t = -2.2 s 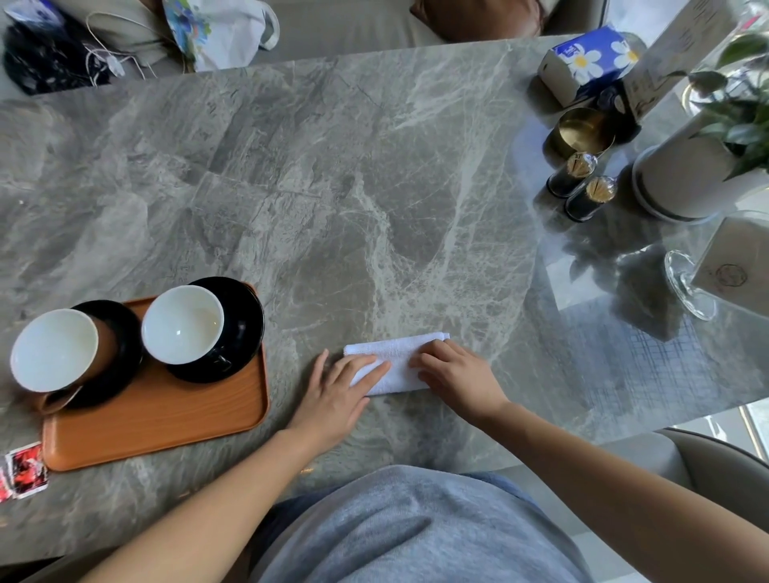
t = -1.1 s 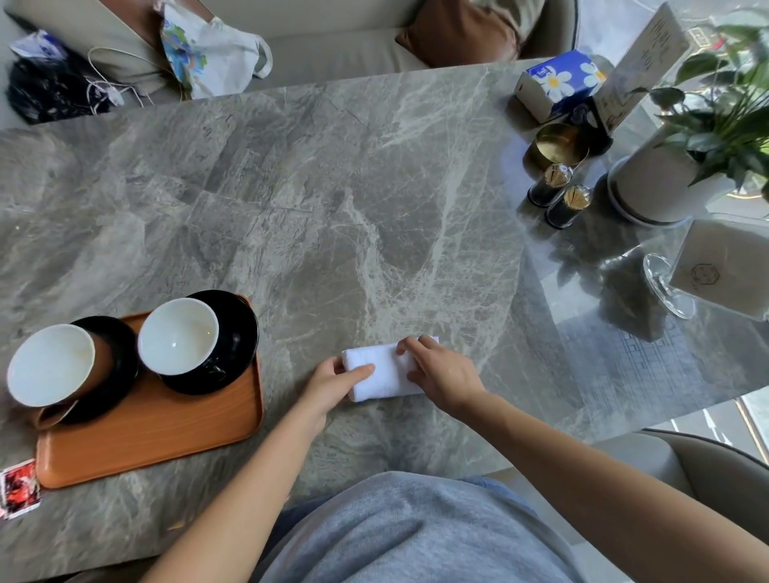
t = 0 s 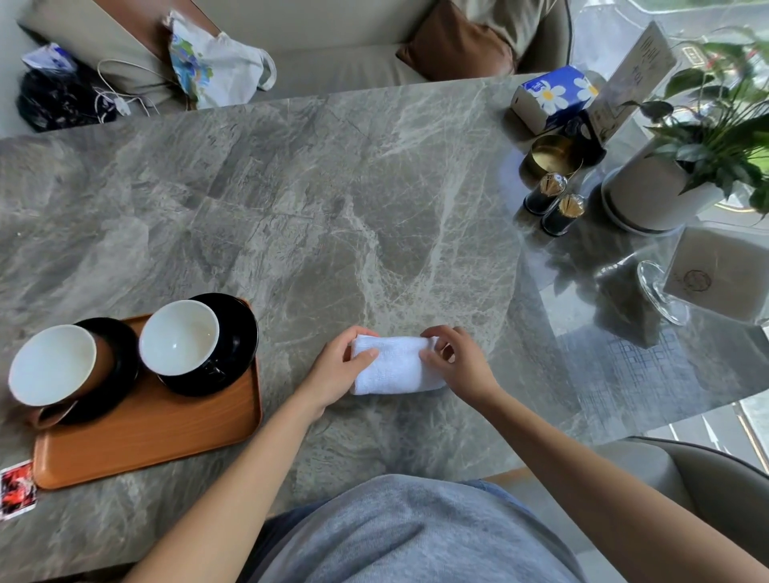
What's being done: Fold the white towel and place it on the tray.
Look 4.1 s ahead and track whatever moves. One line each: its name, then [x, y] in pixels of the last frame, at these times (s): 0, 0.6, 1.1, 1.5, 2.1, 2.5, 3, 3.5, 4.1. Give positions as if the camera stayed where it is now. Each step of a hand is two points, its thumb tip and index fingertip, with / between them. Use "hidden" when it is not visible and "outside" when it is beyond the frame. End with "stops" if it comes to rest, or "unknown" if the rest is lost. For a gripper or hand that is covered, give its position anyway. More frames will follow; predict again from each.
white folded towel: [398, 365] [393, 355] [379, 369] [353, 377] [246, 405] [178, 424] [159, 427] [171, 422] [176, 422]
left hand: [377, 348]/[381, 341] [368, 338]/[373, 331] [346, 355]/[351, 349] [322, 369]/[322, 359] [215, 403]/[217, 393] [161, 423]/[163, 412] [160, 451]/[174, 415] [179, 454]/[187, 401] [157, 452]/[174, 421]
right hand: [422, 352]/[421, 339] [426, 333]/[412, 345] [415, 346]/[409, 340] [396, 352]/[386, 346] [299, 370]/[305, 354] [240, 396]/[251, 386] [216, 424]/[208, 405] [210, 449]/[213, 404] [245, 436]/[247, 421]

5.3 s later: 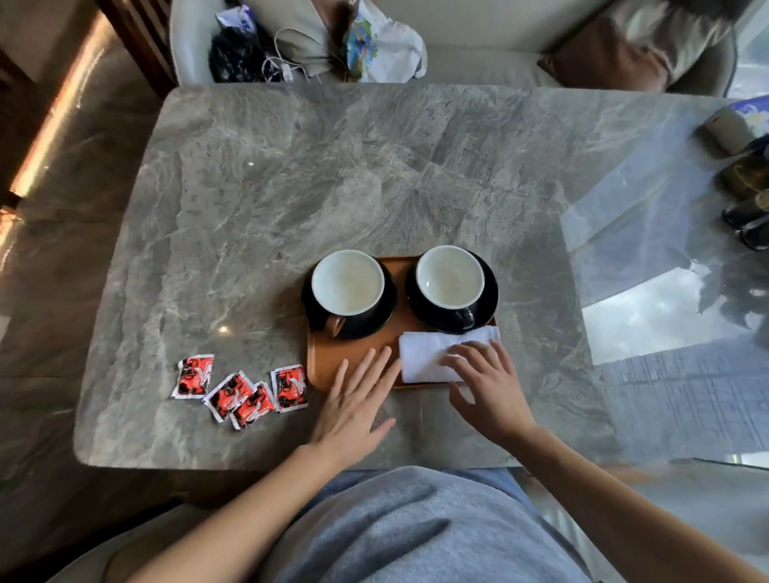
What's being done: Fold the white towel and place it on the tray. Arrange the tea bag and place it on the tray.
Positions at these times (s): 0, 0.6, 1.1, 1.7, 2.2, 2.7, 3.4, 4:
red tea bag packet: [290, 387] [290, 387] [289, 387] [283, 364] [255, 377] [234, 432] [206, 448] [230, 434]
red tea bag packet: [252, 406] [252, 406] [264, 396] [253, 376] hidden hidden hidden hidden
red tea bag packet: [228, 396] [228, 396] [228, 396] [228, 396] [228, 396] [228, 396] [248, 391] [211, 411]
left hand: [394, 414]/[396, 357] [259, 423]/[251, 389] [262, 406]/[260, 381] [260, 375]/[256, 372] [232, 359]/[255, 353] [227, 418]/[241, 404] [185, 431]/[211, 421] [230, 423]/[238, 411]
right hand: [454, 387]/[444, 364] [303, 398]/[291, 365] [284, 397]/[289, 361] [285, 358]/[276, 353] [256, 367]/[246, 352] [225, 383]/[214, 378] [263, 382]/[253, 377] [202, 411]/[185, 408]

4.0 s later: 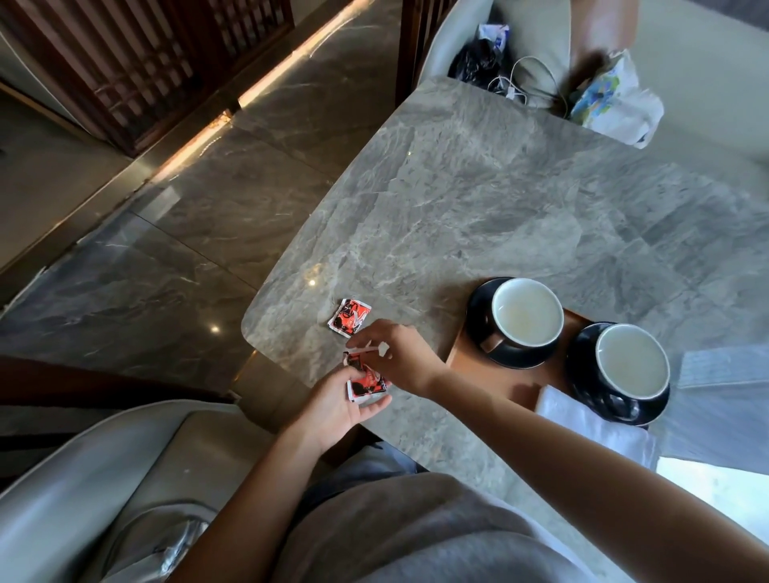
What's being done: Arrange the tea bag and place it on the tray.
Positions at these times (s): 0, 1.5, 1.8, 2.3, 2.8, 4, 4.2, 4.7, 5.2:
red tea bag packet: [364, 356] [337, 384] [374, 366] hidden hidden hidden hidden hidden hidden
red tea bag packet: [348, 317] [374, 339] [408, 362] [473, 381] [486, 400] [481, 393] [481, 397] [487, 386] [481, 374]
left hand: [369, 374]/[380, 368] [327, 365]/[348, 363] [362, 333]/[395, 349] [474, 392]/[482, 369] [486, 406]/[496, 384] [479, 393]/[498, 390] [486, 378]/[503, 383] [475, 372]/[480, 367] [467, 371]/[465, 367]
right hand: [361, 352]/[349, 342] [382, 334]/[370, 324] [410, 355]/[403, 342] [479, 369]/[475, 356] [484, 369]/[480, 370] [464, 411]/[469, 340] [468, 407]/[466, 340] [470, 408]/[484, 335] [491, 379]/[493, 369]

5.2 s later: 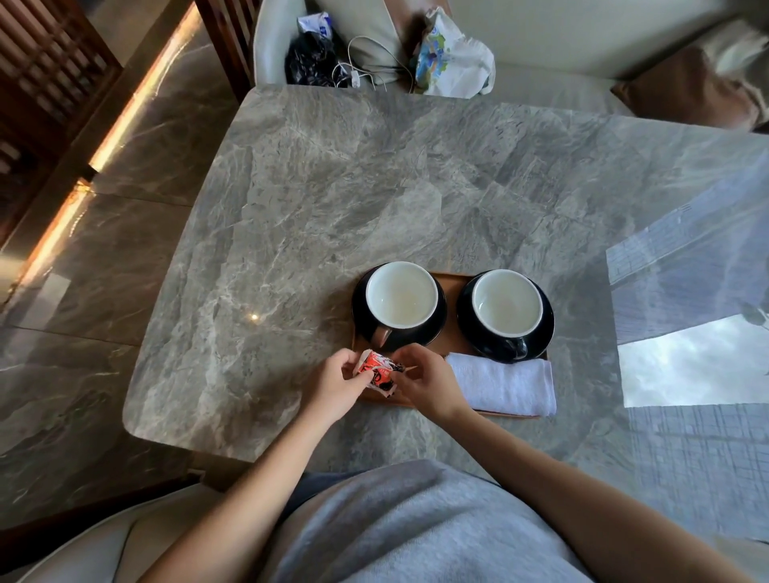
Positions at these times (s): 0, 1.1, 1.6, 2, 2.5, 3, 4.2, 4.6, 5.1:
left hand: [370, 373]/[367, 370] [379, 391]/[380, 360] [378, 392]/[378, 360] [378, 391]/[379, 359] [378, 334]/[369, 335] [381, 331]/[373, 331] [382, 279]/[395, 263] [382, 260]/[377, 248] [518, 285]/[539, 276]
right hand: [392, 372]/[392, 361] [404, 350]/[391, 380] [401, 348]/[394, 375] [399, 349]/[395, 375] [435, 290]/[425, 276] [428, 265]/[388, 254] [422, 302]/[426, 283] [451, 311]/[441, 313] [489, 329]/[485, 332]

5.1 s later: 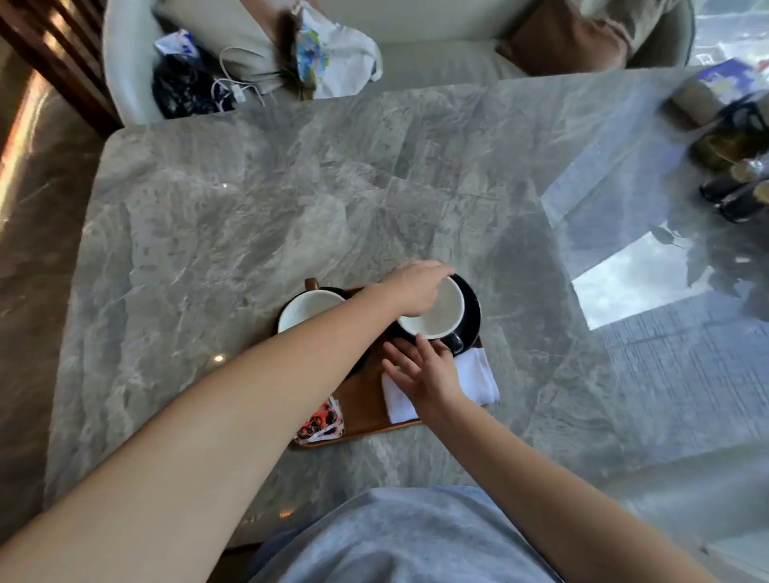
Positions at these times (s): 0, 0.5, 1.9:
left hand: [431, 283]/[451, 266] [412, 311]/[402, 293] [421, 315]/[405, 311]
right hand: [415, 335]/[415, 336] [455, 315]/[457, 295] [454, 292]/[443, 281]

